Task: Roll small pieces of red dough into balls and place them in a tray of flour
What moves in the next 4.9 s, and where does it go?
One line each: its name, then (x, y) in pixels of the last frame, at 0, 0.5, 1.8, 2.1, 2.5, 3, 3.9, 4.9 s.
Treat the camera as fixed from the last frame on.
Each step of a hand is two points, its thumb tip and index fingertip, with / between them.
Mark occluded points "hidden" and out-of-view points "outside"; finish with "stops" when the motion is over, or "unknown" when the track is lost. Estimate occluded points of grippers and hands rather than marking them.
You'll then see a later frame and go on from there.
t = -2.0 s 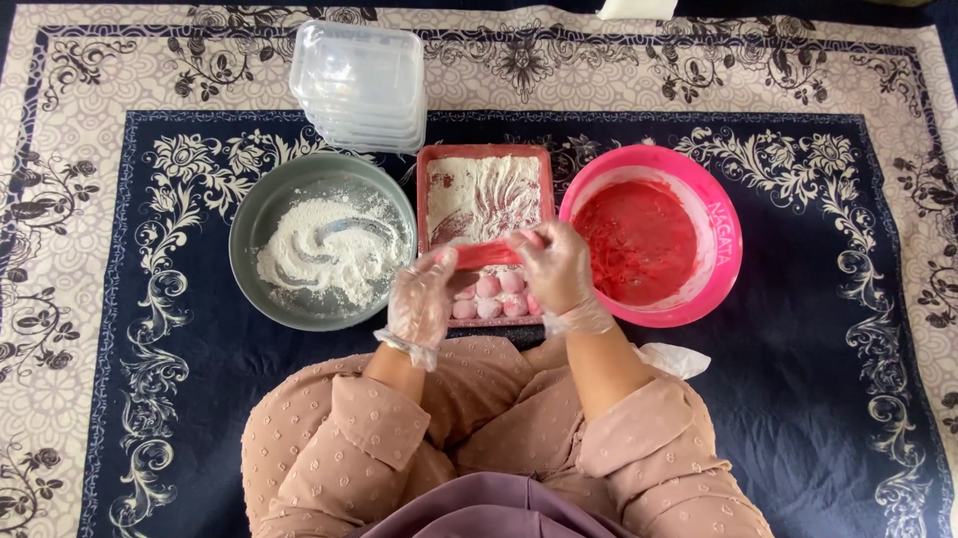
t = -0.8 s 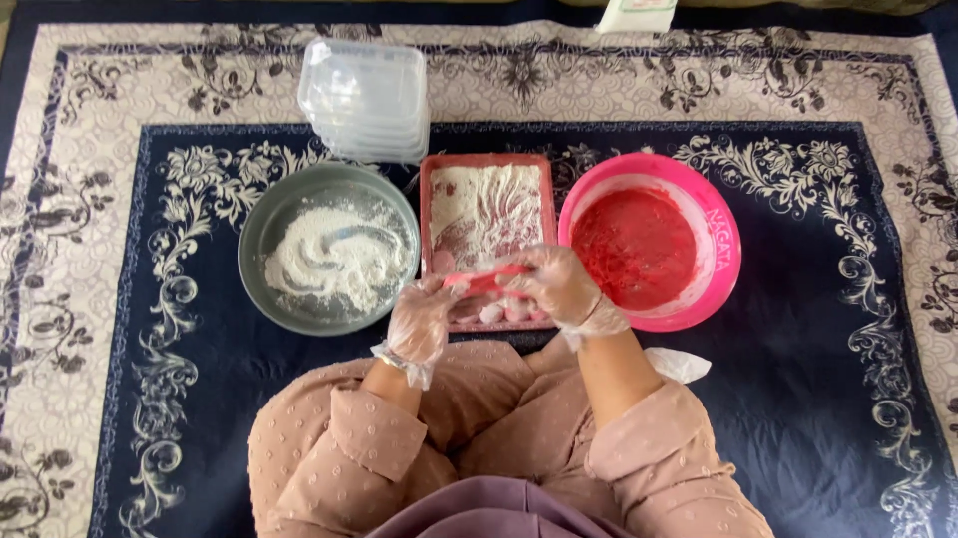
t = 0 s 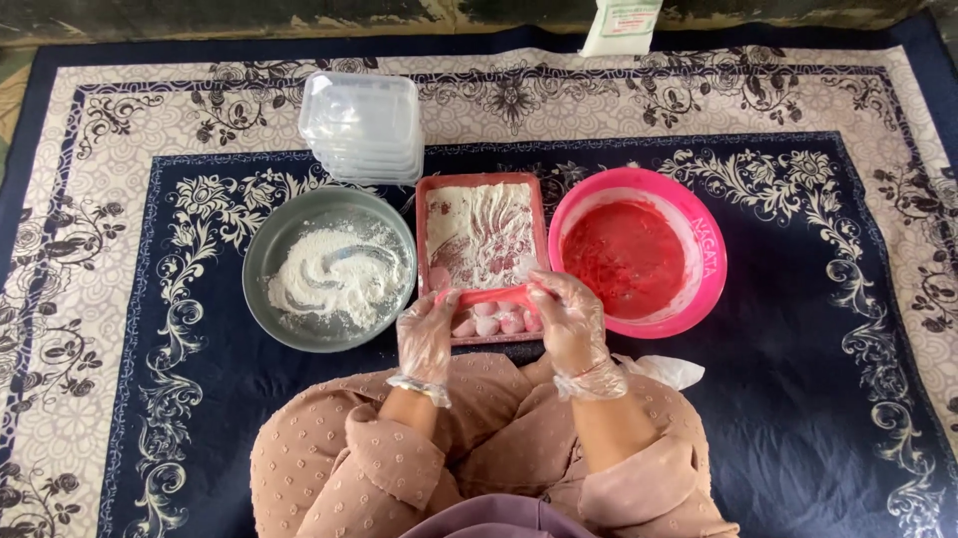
small piece of red dough: (493, 296) (466, 281) (473, 295) (485, 275) (457, 278) (476, 297) (472, 275) (479, 289)
left hand: (456, 289)/(452, 288) (477, 293)/(475, 281) (470, 301)/(458, 291) (455, 279)/(458, 282) (470, 283)/(465, 272) (479, 290)/(480, 285) (462, 281)/(467, 275) (481, 300)/(474, 303)
right hand: (516, 284)/(517, 269) (483, 287)/(487, 245) (475, 301)/(476, 290) (502, 265)/(503, 257) (463, 314)/(460, 293) (467, 307)/(459, 276) (482, 278)/(472, 262) (494, 291)/(495, 280)

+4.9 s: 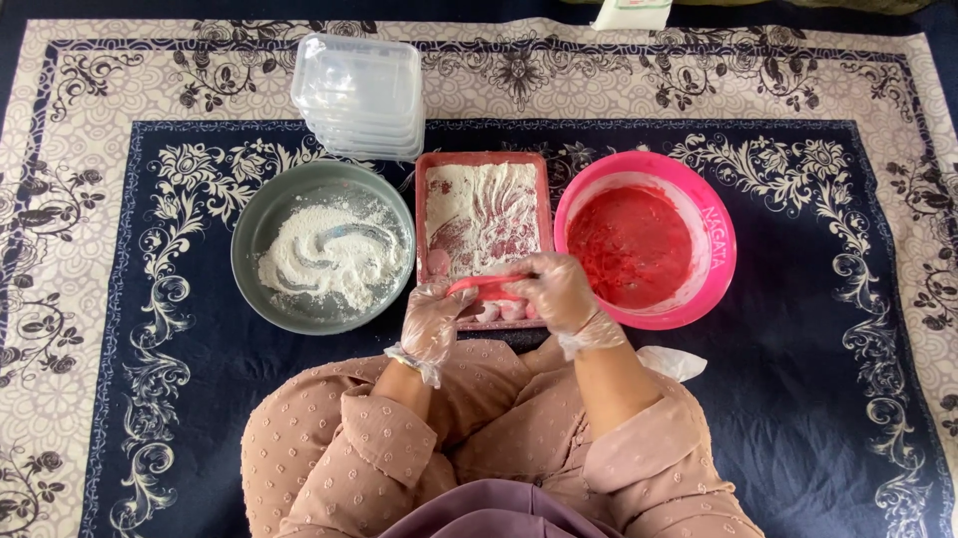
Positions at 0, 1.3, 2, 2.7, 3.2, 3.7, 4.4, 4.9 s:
small piece of red dough: (486, 281) (512, 269) (486, 282) (460, 266) (470, 291) (487, 277) (456, 274) (502, 267)
left hand: (487, 292)/(479, 295) (468, 276)/(467, 245) (475, 279)/(474, 277) (474, 284)/(472, 271) (482, 295)/(479, 296) (450, 290)/(456, 285) (462, 270)/(463, 267) (464, 270)/(454, 245)
right hand: (503, 284)/(504, 273) (495, 285)/(487, 256) (490, 284)/(481, 268) (468, 313)/(461, 248) (466, 305)/(466, 282) (515, 271)/(519, 261) (485, 286)/(488, 245) (487, 287)/(491, 258)

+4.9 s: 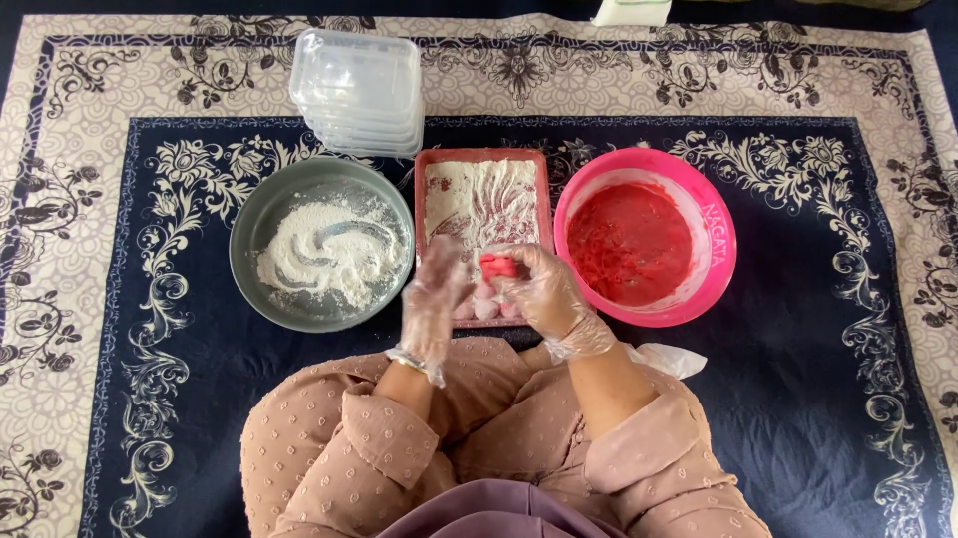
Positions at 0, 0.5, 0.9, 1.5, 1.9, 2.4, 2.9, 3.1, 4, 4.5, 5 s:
small piece of red dough: (498, 266) (470, 287) (481, 280) (451, 274) (466, 287) (487, 279) (460, 270) (454, 272) (486, 278) (475, 263) (478, 294)
left hand: (461, 269)/(451, 245) (474, 286)/(469, 276) (459, 279)/(457, 274) (465, 274)/(455, 258) (472, 292)/(470, 283) (451, 280)/(452, 274) (474, 278)/(458, 256) (458, 281)/(448, 268) (448, 277)/(453, 279) (461, 273)/(461, 259) (464, 295)/(468, 290)
right hand: (484, 286)/(488, 257) (466, 303)/(466, 270) (503, 274)/(501, 266) (460, 288)/(461, 246) (470, 297)/(462, 273) (526, 265)/(525, 250) (452, 305)/(465, 245) (483, 292)/(480, 249) (521, 264)/(520, 249) (470, 279)/(472, 251) (461, 308)/(454, 273)

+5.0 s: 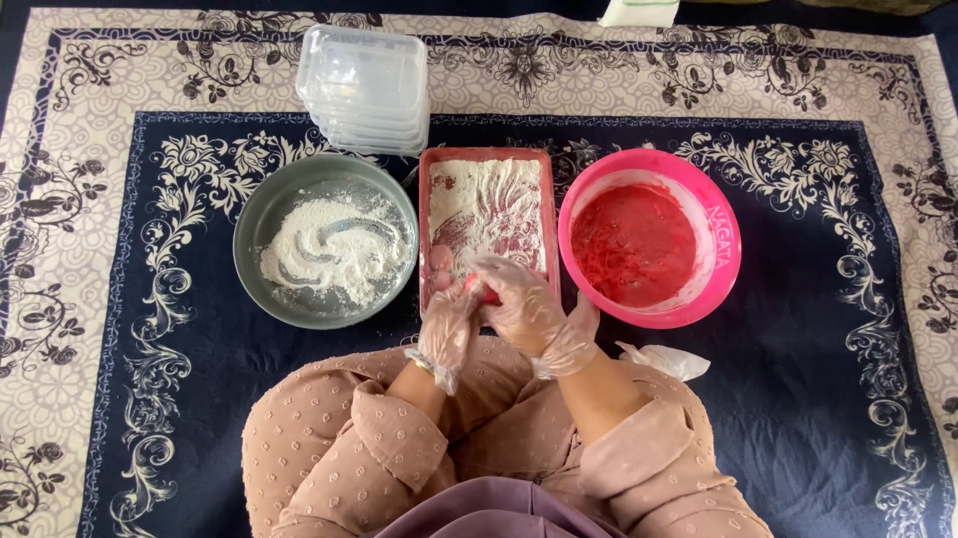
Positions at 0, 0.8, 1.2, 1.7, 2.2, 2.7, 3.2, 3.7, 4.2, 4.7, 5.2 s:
small piece of red dough: (482, 288) (490, 248) (453, 269) (507, 268) (484, 281) (482, 248) (473, 267) (488, 279) (496, 250) (461, 269) (471, 284)
left hand: (468, 289)/(472, 284) (459, 261)/(463, 253) (473, 272)/(462, 257) (460, 279)/(456, 275) (480, 286)/(474, 287) (458, 263)/(455, 262) (465, 265)/(466, 263) (486, 281)/(481, 278) (456, 262)/(458, 257) (460, 270)/(456, 263) (483, 287)/(476, 284)
right hand: (466, 302)/(459, 267) (533, 241)/(530, 228) (487, 265)/(491, 248) (499, 279)/(485, 256) (477, 280)/(478, 268) (483, 267)/(490, 256) (484, 289)/(486, 239) (489, 284)/(483, 269) (527, 242)/(529, 230) (482, 285)/(480, 242) (480, 293)/(475, 279)

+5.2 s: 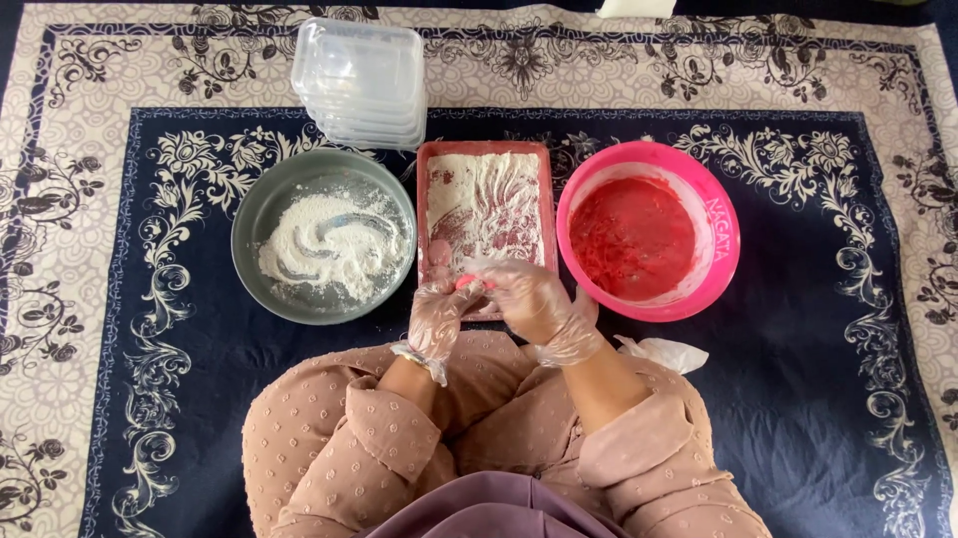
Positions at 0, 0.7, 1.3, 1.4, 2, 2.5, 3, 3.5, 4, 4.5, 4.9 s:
small piece of red dough: (470, 281) (484, 248) (477, 281) (479, 276) (485, 279) (502, 257) (456, 266) (474, 280) (485, 250) (456, 269) (468, 284)
left hand: (482, 284)/(475, 280) (456, 266)/(455, 254) (460, 269)/(465, 269) (463, 268)/(466, 272) (490, 287)/(484, 288) (486, 275)/(480, 273) (471, 270)/(466, 269) (485, 278)/(473, 286) (436, 262)/(453, 265) (451, 272)/(452, 278) (473, 275)/(476, 281)
right hand: (478, 290)/(473, 275) (491, 262)/(489, 245) (465, 295)/(459, 261) (477, 284)/(468, 262) (481, 287)/(474, 272) (523, 244)/(518, 225) (525, 282)/(486, 247) (484, 285)/(477, 268) (531, 236)/(529, 230) (476, 291)/(465, 270) (509, 269)/(469, 263)

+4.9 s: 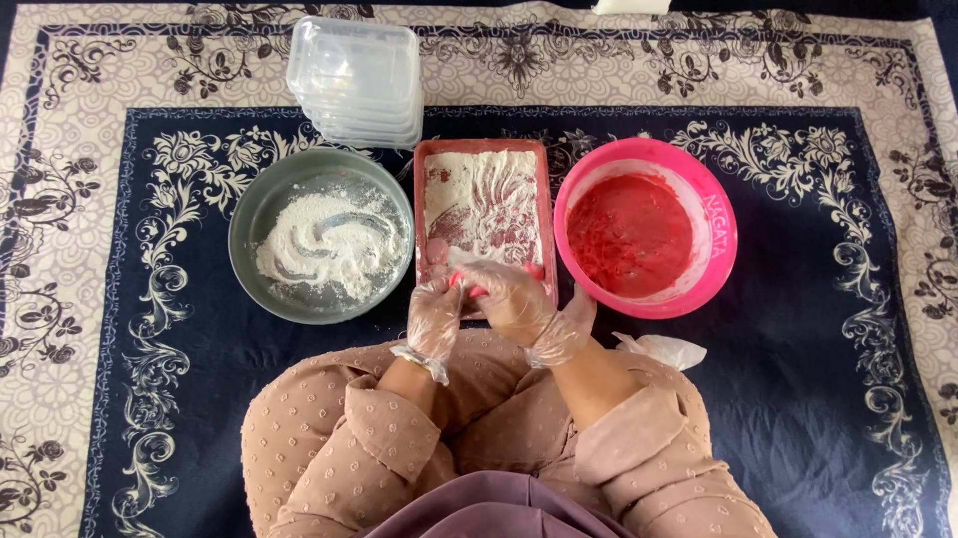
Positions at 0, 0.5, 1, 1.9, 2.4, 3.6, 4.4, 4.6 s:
small piece of red dough: (465, 284) (483, 264) (460, 258) (482, 279) (486, 273) (472, 274) (487, 244) (474, 254)
left hand: (471, 275)/(474, 281) (452, 269)/(457, 271) (457, 269)/(463, 248) (492, 284)/(491, 280) (465, 272)/(466, 273) (467, 270)/(466, 265) (441, 258)/(441, 256) (462, 259)/(460, 256)
right hand: (506, 268)/(467, 263) (513, 256)/(515, 241) (470, 274)/(473, 248) (495, 291)/(482, 247) (502, 265)/(500, 254) (462, 286)/(456, 247) (530, 237)/(531, 224) (478, 266)/(476, 231)

